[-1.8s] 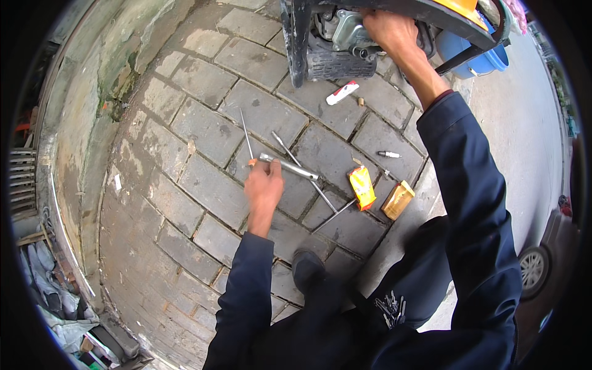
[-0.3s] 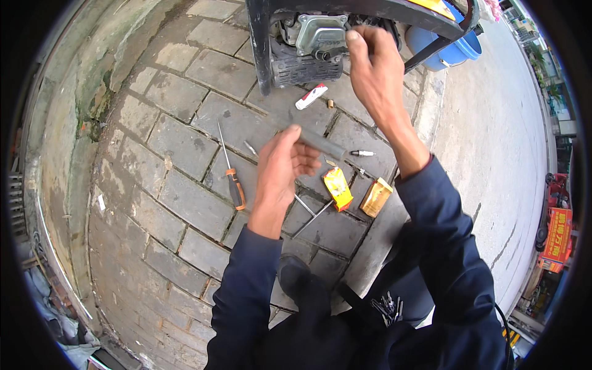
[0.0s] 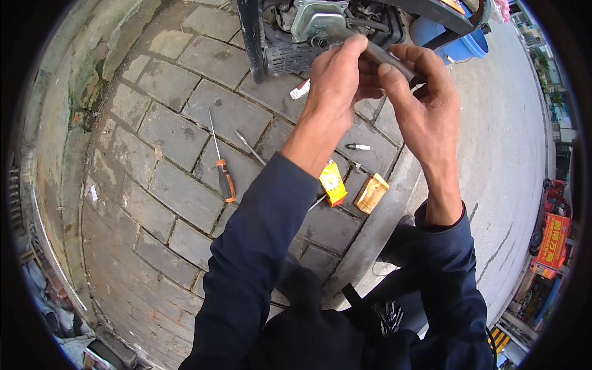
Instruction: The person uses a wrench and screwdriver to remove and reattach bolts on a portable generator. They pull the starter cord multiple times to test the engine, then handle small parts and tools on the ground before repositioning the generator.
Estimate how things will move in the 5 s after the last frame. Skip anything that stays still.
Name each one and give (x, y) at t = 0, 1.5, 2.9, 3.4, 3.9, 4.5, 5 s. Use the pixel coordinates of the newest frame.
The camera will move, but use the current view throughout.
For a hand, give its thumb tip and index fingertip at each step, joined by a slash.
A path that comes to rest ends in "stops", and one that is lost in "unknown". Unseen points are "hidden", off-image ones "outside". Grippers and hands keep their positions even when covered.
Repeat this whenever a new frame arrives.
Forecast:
silver tubular spark plug socket wrench: (381, 57) (362, 25) (366, 28) (366, 31) (368, 29) (362, 27) (359, 25)
left hand: (361, 37)/(378, 52) (339, 11)/(359, 8) (335, 13)/(359, 12) (336, 16)/(358, 14) (336, 12)/(361, 11) (333, 13)/(358, 12) (339, 14)/(363, 14)
right hand: (388, 63)/(396, 50) (355, 20)/(369, 29) (361, 14)/(376, 24) (359, 16)/(376, 24) (359, 16)/(377, 26) (357, 18)/(372, 28) (358, 17)/(371, 24)

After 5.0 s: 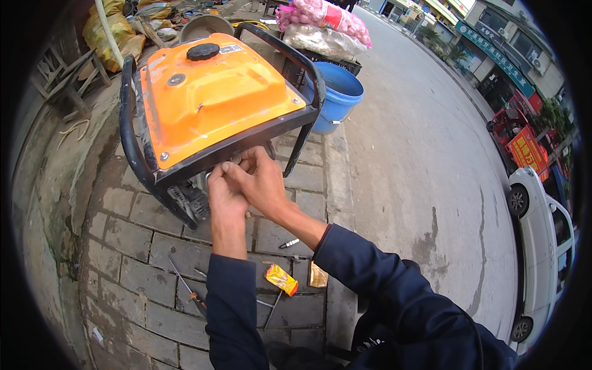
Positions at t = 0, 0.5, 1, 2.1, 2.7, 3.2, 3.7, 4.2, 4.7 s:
screwdriver with orange and black handle: (192, 294) (192, 294) (192, 294) (191, 295) (287, 228) (287, 201) (267, 201) (245, 197) (244, 205)
left hand: (225, 158)/(240, 148) (225, 156)/(236, 148) (222, 157)/(239, 147) (236, 149)/(245, 151) (226, 159)/(239, 159) (236, 178)/(242, 175) (251, 197)/(255, 193) (241, 210)/(247, 202) (233, 212)/(239, 204)
right hand: (232, 164)/(245, 161) (230, 164)/(242, 161) (231, 160)/(244, 160) (197, 304)/(200, 296) (286, 233)/(297, 232) (286, 203)/(293, 206) (268, 203)/(270, 208) (244, 205)/(247, 202) (209, 172)/(209, 146)

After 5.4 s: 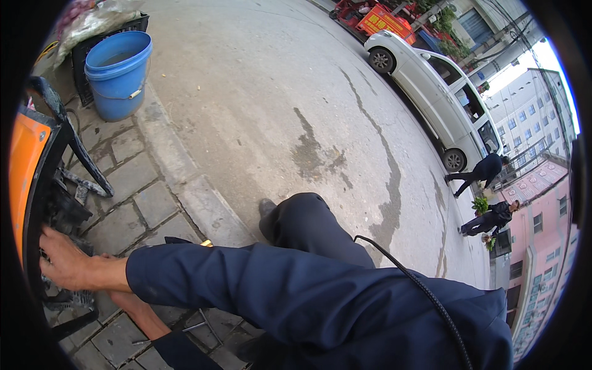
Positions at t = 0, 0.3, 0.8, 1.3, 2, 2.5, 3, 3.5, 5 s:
screwdriver with orange and black handle: (106, 281) (110, 285) (98, 286) (96, 286) (91, 305) (91, 303) (91, 297) (88, 305) (70, 296)
left hand: (108, 271)/(105, 256) (100, 289)/(115, 282) (94, 295)/(110, 285) (87, 294)/(110, 292) (81, 307)/(111, 320) (82, 307)/(111, 317) (81, 300)/(110, 311) (77, 306)/(110, 326) (63, 297)/(92, 306)
right hand: (43, 259)/(28, 236) (47, 261)/(39, 244) (43, 260)/(34, 228) (48, 259)/(39, 240) (47, 261)/(39, 243) (48, 260)/(40, 237) (46, 255)/(41, 232) (47, 255)/(42, 237) (35, 238)/(47, 240)

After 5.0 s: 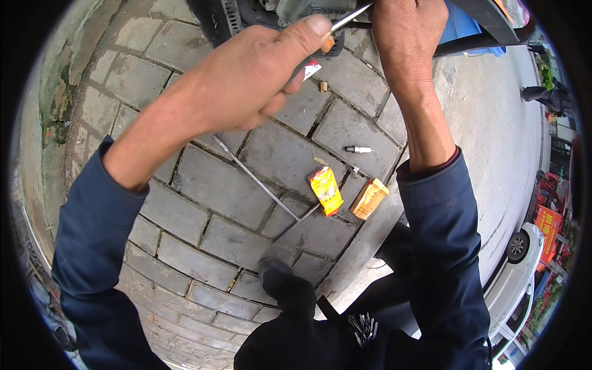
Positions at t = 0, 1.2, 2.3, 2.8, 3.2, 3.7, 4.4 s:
silver tubular spark plug socket wrench: hidden (431, 7) (238, 191) (244, 200) stops
screwdriver with orange and black handle: (328, 37) (352, 76) (184, 187) (186, 185) (189, 183) stops
black spark plug cap: hidden hidden hidden hidden (378, 8) outside hidden
left hand: (333, 19)/(311, 81) (360, 64)/(346, 120) (193, 196)/(185, 196) (192, 196)/(180, 191) (189, 197)/(177, 192) stops
right hand: outside outside (255, 198)/(256, 185) (347, 84)/(352, 77) (372, 13)/outside (370, 10)/outside outside

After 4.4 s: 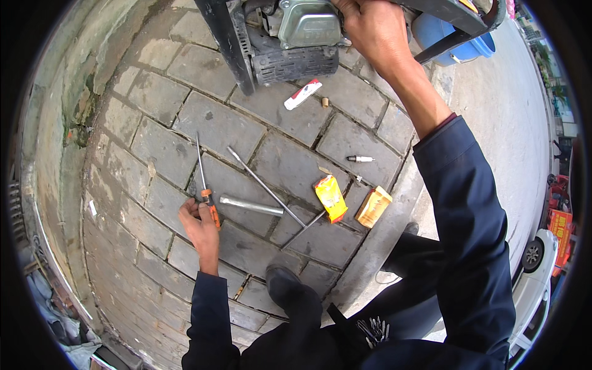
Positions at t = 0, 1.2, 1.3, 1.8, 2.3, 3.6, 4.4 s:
screwdriver with orange and black handle: (205, 191) hidden hidden hidden (217, 206) stops
portable generator with orange tank and black frame: (310, 20) (310, 20) (310, 20) (310, 20) outside outside outside
black starter cord pull handle: hidden hidden hidden hidden hidden (424, 57) (368, 8)
left hand: (202, 205)/(192, 200) (325, 2)/outside outside outside outside outside outside
right hand: outside (362, 25)/(368, 19) (363, 23)/(367, 19) (370, 23)/(368, 21) (434, 59)/(436, 59) (428, 55)/(420, 56) outside/(359, 10)

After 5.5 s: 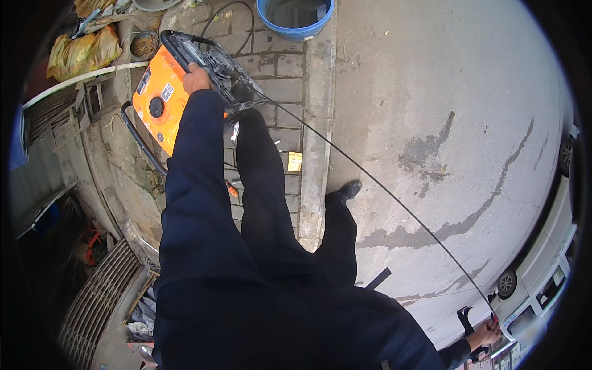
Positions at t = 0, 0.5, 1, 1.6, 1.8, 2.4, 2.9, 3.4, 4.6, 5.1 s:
black starter cord pull handle: (494, 324) (234, 80) (241, 86) (404, 181) (270, 98) (233, 81) (469, 272) (248, 92) (238, 91) (237, 89)
left hand: (194, 66)/(198, 78) (196, 71)/(203, 84) (195, 71)/(204, 84) (195, 67)/(205, 77) (198, 72)/(203, 84) (198, 73)/(203, 84) (199, 74)/(205, 84) (199, 80)/(199, 93) stops
right hand: (506, 306)/(501, 309) (235, 78)/(239, 87) (241, 86)/(244, 92) (417, 183)/(416, 197) (271, 97)/(274, 109) (234, 82)/(236, 89) (477, 263)/(472, 275) (244, 95)/(251, 99) (223, 106)/(232, 100) (223, 104)/(230, 101)

